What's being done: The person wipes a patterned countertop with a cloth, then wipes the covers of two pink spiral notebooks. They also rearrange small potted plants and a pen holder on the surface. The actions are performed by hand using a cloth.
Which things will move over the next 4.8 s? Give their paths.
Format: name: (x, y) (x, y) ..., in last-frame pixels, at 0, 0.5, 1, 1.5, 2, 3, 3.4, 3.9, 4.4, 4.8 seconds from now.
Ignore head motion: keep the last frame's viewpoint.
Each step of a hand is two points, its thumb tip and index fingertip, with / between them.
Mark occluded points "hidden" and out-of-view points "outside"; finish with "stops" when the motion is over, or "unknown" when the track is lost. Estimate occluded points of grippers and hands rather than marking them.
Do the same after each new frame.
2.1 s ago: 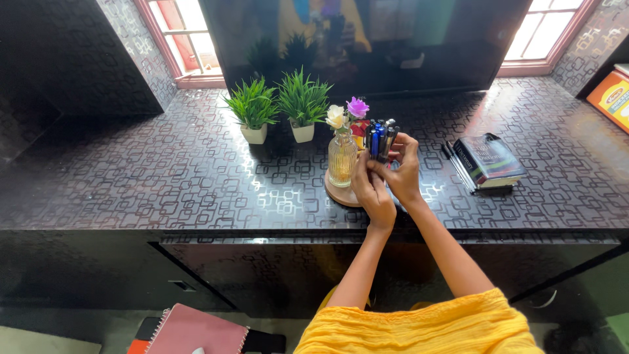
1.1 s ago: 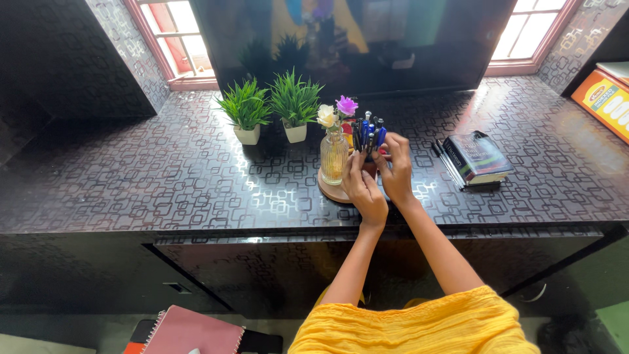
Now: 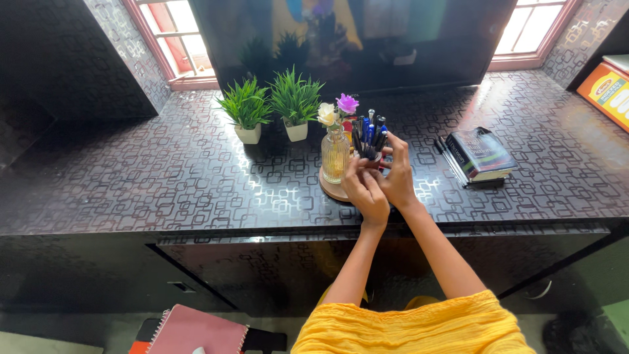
clear pen with black cap: (449, 163) (449, 163) (436, 167) (425, 170) (419, 161) (376, 150) hidden hidden hidden hidden
left hand: (366, 173)/(357, 156) (400, 188)/(406, 186) (414, 184)/(419, 180) (417, 193)/(418, 183) (408, 179)/(410, 168) (371, 166)/(368, 156) (375, 168)/(367, 157) (368, 170)/(350, 151) (370, 174)/(355, 156) (372, 174)/(355, 155)
right hand: (365, 167)/(386, 131) (398, 164)/(395, 139) (428, 161)/(428, 154) (420, 161)/(429, 156) (429, 144)/(440, 131) (383, 140)/(388, 127) (367, 139)/(365, 126) (379, 154)/(397, 128) (379, 157)/(383, 144) (382, 157)/(382, 148)

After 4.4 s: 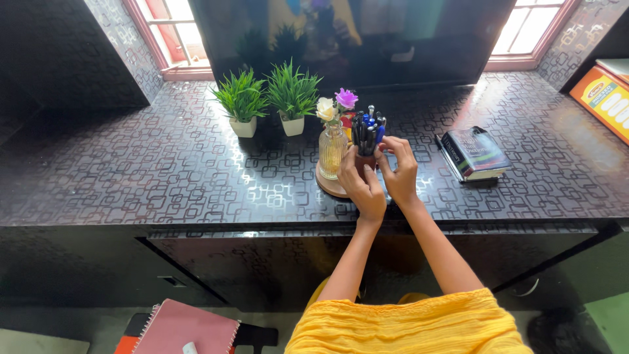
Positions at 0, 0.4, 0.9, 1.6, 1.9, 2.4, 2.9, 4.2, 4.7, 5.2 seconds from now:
gray pen with black cap: (448, 157) (448, 157) (448, 157) (421, 164) (419, 168) (432, 154) (394, 148) hidden hidden hidden
round wooden tray: (339, 182) (339, 182) (339, 182) (339, 182) (339, 182) (339, 182) (339, 182) (346, 176) (350, 168) (348, 186)
glass vase with flowers: (333, 150) (333, 150) (333, 150) (333, 150) (333, 150) (333, 150) (333, 150) (332, 146) (334, 146) (334, 166)
left hand: (368, 168)/(353, 149) (370, 168)/(354, 149) (403, 179)/(406, 168) (419, 186)/(415, 179) (415, 189)/(411, 175) (401, 170)/(403, 160) (385, 163)/(379, 147) (351, 169)/(323, 157) (351, 163)/(321, 156) (375, 204)/(349, 181)
right hand: (377, 151)/(382, 138) (380, 151)/(380, 142) (408, 151)/(403, 143) (417, 164)/(427, 148) (418, 164)/(426, 145) (445, 145)/(457, 135) (402, 144)/(414, 136) (355, 167)/(367, 139) (355, 164)/(366, 139) (361, 158)/(379, 133)

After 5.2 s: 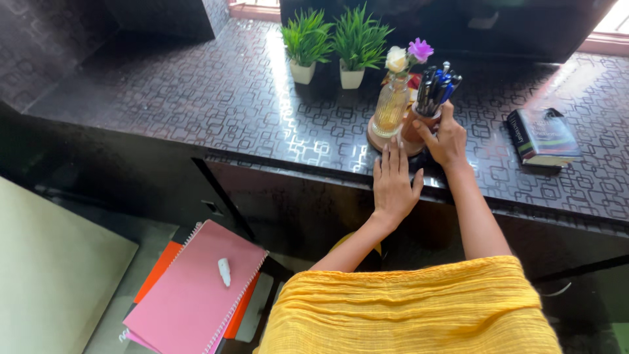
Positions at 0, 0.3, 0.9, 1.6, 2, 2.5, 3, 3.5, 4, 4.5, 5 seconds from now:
small white bottle: (224, 271) (224, 271) (224, 271) (224, 271) (221, 296) (225, 305) (292, 257) (409, 200) (452, 165) (451, 155) (454, 156)
red and yellow floral cloth: (414, 87) (414, 87) (414, 87) (414, 87) (414, 87) (414, 87) (414, 87) (414, 87) (414, 87) (419, 105) (477, 117)
left hand: (420, 171)/(399, 143) (413, 191)/(403, 165) (308, 257)/(309, 244) (225, 311)/(207, 306) (232, 310)/(219, 301) (224, 312)/(220, 302) (284, 260)/(284, 251) (411, 210)/(409, 187) (456, 175)/(454, 159) (453, 163)/(450, 149) (457, 167)/(450, 153)
right hand: (415, 124)/(440, 101) (410, 152)/(449, 124) (369, 202)/(406, 180) (240, 312)/(229, 298) (236, 305)/(221, 291) (241, 312)/(233, 296) (298, 268)/(292, 248) (406, 211)/(414, 193) (474, 156)/(478, 140) (415, 101)/(418, 99) (463, 122)/(474, 115)

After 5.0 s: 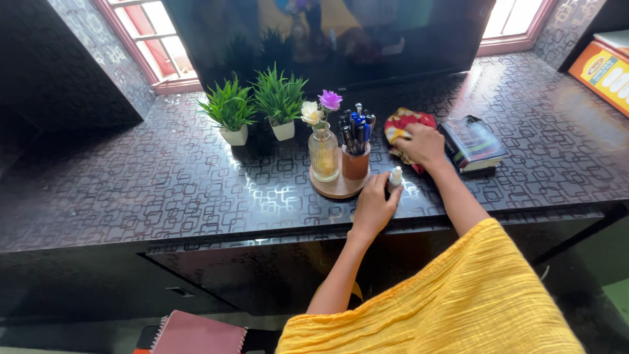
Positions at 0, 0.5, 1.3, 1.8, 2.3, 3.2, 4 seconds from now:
red and yellow floral cloth: (407, 134) (404, 169) (398, 171) (401, 174) (402, 188) stops
left hand: (400, 188)/(391, 176) (397, 188)/(390, 183) (395, 195)/(390, 186) (389, 196)/(389, 189) (389, 188)/(384, 174) (383, 192)/(378, 172) (383, 195)/(382, 174)
right hand: (396, 141)/(405, 132) (415, 174)/(399, 154) (401, 162)/(403, 157) (403, 164)/(400, 158) (397, 182)/(398, 169) (390, 189)/(393, 173) (394, 179)/(395, 171)

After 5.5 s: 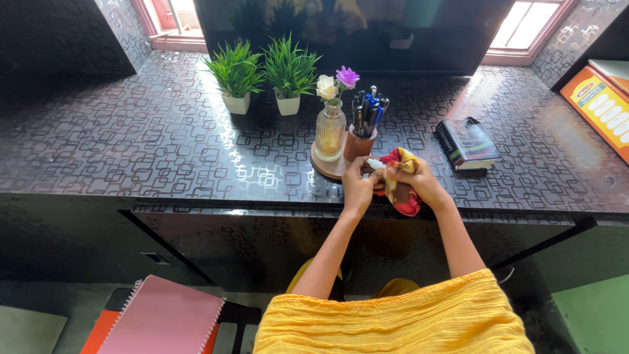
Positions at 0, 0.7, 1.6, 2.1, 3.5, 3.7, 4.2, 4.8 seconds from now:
small white bottle: (376, 165) (371, 162) (380, 167) (386, 169) (386, 167) (384, 168) (335, 159) (344, 159)
red and yellow floral cloth: (401, 178) (406, 184) (401, 183) (403, 178) (413, 167) (425, 165) (417, 159) (417, 159)
left hand: (382, 169)/(378, 161) (367, 158)/(366, 156) (387, 172)/(382, 164) (391, 173)/(384, 165) (390, 171)/(384, 160) (387, 171)/(380, 161) (337, 165)/(330, 150) (340, 167)/(335, 162)
right hand: (390, 171)/(389, 162) (394, 182)/(393, 171) (390, 182)/(391, 164) (397, 179)/(397, 159) (405, 167)/(408, 154) (404, 172)/(405, 164) (338, 172)/(344, 153) (344, 175)/(351, 156)

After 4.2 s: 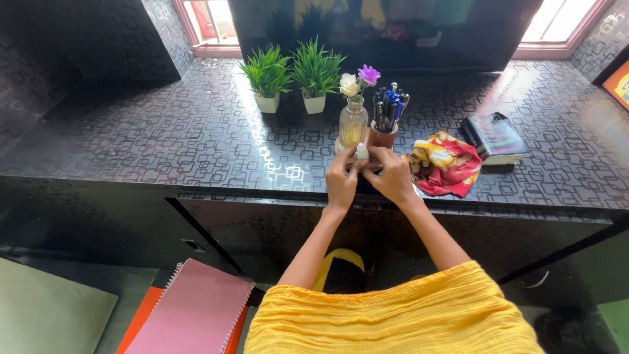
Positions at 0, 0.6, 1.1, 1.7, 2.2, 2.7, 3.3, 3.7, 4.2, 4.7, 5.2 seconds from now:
round wooden tray: (362, 157) (362, 157) (362, 157) (367, 155) (368, 148) (369, 126) (371, 108) (371, 98) (373, 96) (376, 91) (375, 91)
glass vase with flowers: (353, 125) (353, 125) (353, 125) (356, 122) (356, 117) (359, 97) (362, 79) (362, 68) (365, 67) stops
brown pen holder with pens: (381, 137) (381, 137) (381, 137) (385, 135) (386, 125) (385, 102) (387, 84) (386, 73) (388, 72) stops
small white bottle: (361, 154) (369, 155) (370, 152) (368, 149) (370, 142) (372, 120) (374, 103) (374, 92) (376, 92) (378, 86) (377, 86)
left hand: (362, 161)/(356, 146) (365, 163)/(360, 158) (366, 165)/(361, 155) (347, 147)/(337, 132) (354, 141)/(344, 128) (357, 120)/(346, 115) (359, 103)/(346, 95) (360, 93)/(344, 83) (367, 96)/(349, 83) (370, 90)/(356, 80) (369, 89)/(352, 74)
right hand: (363, 167)/(369, 149) (369, 170)/(376, 152) (374, 168)/(380, 153) (377, 156)/(398, 131) (378, 141)/(394, 124) (380, 120)/(397, 107) (381, 101)/(397, 90) (382, 93)/(397, 84) (381, 93)/(399, 70) (382, 87)/(401, 66) (383, 87)/(401, 65)

